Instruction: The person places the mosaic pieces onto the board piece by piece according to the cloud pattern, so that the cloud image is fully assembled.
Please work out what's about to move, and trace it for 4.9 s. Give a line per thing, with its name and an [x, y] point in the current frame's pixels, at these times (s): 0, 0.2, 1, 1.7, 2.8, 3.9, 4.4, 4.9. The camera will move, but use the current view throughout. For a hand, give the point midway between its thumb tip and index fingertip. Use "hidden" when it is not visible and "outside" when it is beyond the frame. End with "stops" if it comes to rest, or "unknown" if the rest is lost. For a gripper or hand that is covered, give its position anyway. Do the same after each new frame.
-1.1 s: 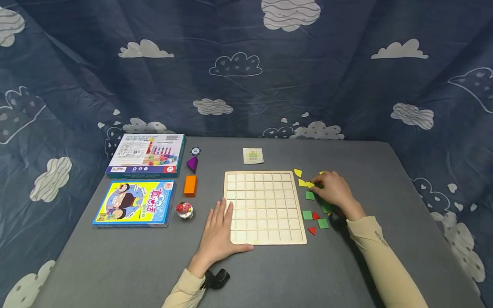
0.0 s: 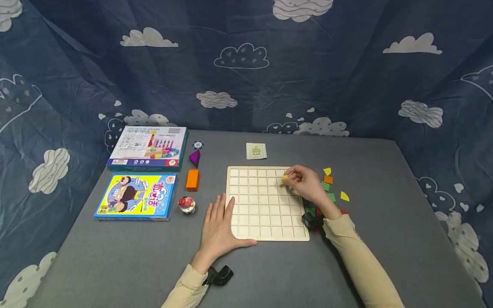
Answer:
yellow quarter-circle tile: [283, 179] [270, 178] [254, 180] stops
orange square tile: [328, 180] [328, 180] [328, 180] [328, 180] [328, 179] [291, 178] [265, 179] [262, 181]
right hand: [290, 178] [277, 179] [261, 179] [266, 179] [335, 178] [298, 177] [274, 178] [270, 178]

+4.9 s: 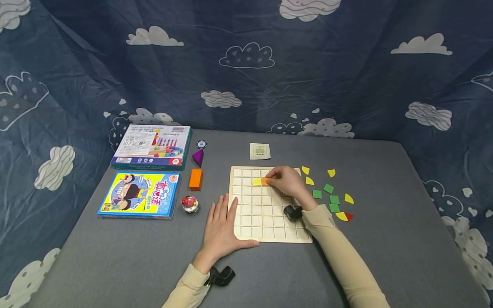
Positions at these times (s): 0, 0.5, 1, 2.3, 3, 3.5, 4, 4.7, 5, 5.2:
yellow quarter-circle tile: [310, 181] [309, 181] [309, 180] [291, 177] [275, 182] stops
right hand: [273, 179] [278, 180] [314, 176] [296, 177] [282, 179] [283, 181] [295, 176] [312, 170] stops

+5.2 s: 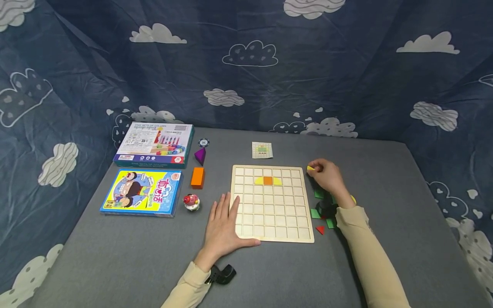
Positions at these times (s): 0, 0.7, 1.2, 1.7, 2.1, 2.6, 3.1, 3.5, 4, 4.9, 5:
yellow quarter-circle tile: [310, 169] [259, 182] [250, 188] stops
green square tile: [319, 193] [319, 193] [319, 193] [319, 193] [319, 193] [319, 193] [319, 193] [319, 192] [319, 194] [261, 188] [259, 189]
right hand: [314, 169] [266, 185] [256, 188] [258, 188] [257, 189] [258, 189] [305, 182] [324, 190] [324, 193] [270, 188] [267, 187]

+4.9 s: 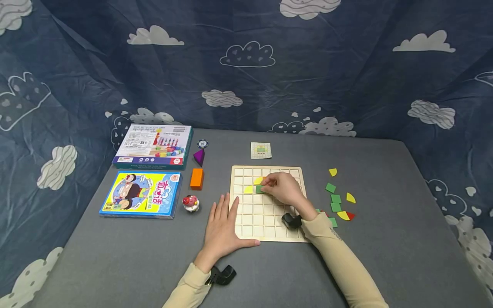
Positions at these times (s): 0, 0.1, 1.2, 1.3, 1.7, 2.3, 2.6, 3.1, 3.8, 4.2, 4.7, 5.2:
green square tile: [330, 187] [330, 187] [330, 187] [330, 187] [330, 188] [329, 188] [328, 188] [290, 183] [267, 190] stops
right hand: [269, 188] [266, 187] [279, 185] [290, 182] [328, 180] [335, 188] [334, 188] [297, 184] [275, 187] [276, 188] [299, 192] [320, 210]

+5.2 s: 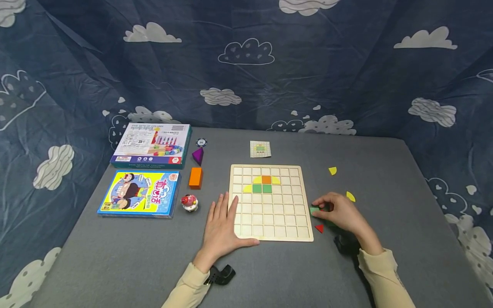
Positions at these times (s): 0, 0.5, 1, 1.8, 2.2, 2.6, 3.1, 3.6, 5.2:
green square tile: [314, 210] [316, 209] [308, 196] [277, 188] stops
yellow quarter-circle tile: [350, 196] [350, 196] [350, 196] [350, 196] [350, 196] [350, 196] [350, 195] [349, 195] [290, 187]
right hand: [319, 209] [322, 209] [314, 195] [286, 186] [284, 186] [285, 188] [322, 186] [351, 192] [298, 186]

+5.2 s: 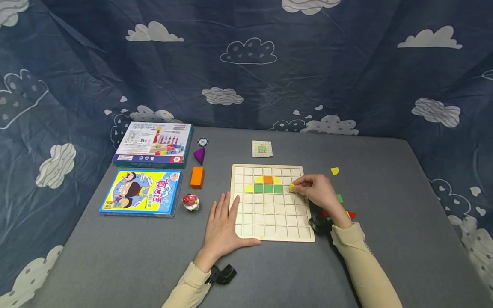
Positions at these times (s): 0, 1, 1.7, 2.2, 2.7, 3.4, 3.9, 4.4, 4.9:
yellow quarter-circle tile: [345, 215] [345, 215] [345, 215] [344, 214] [347, 212] [284, 199] [252, 196] stops
right hand: [300, 186] [297, 189] [343, 202] [350, 214] [352, 214] [291, 200] [260, 195] [256, 194] [257, 197]

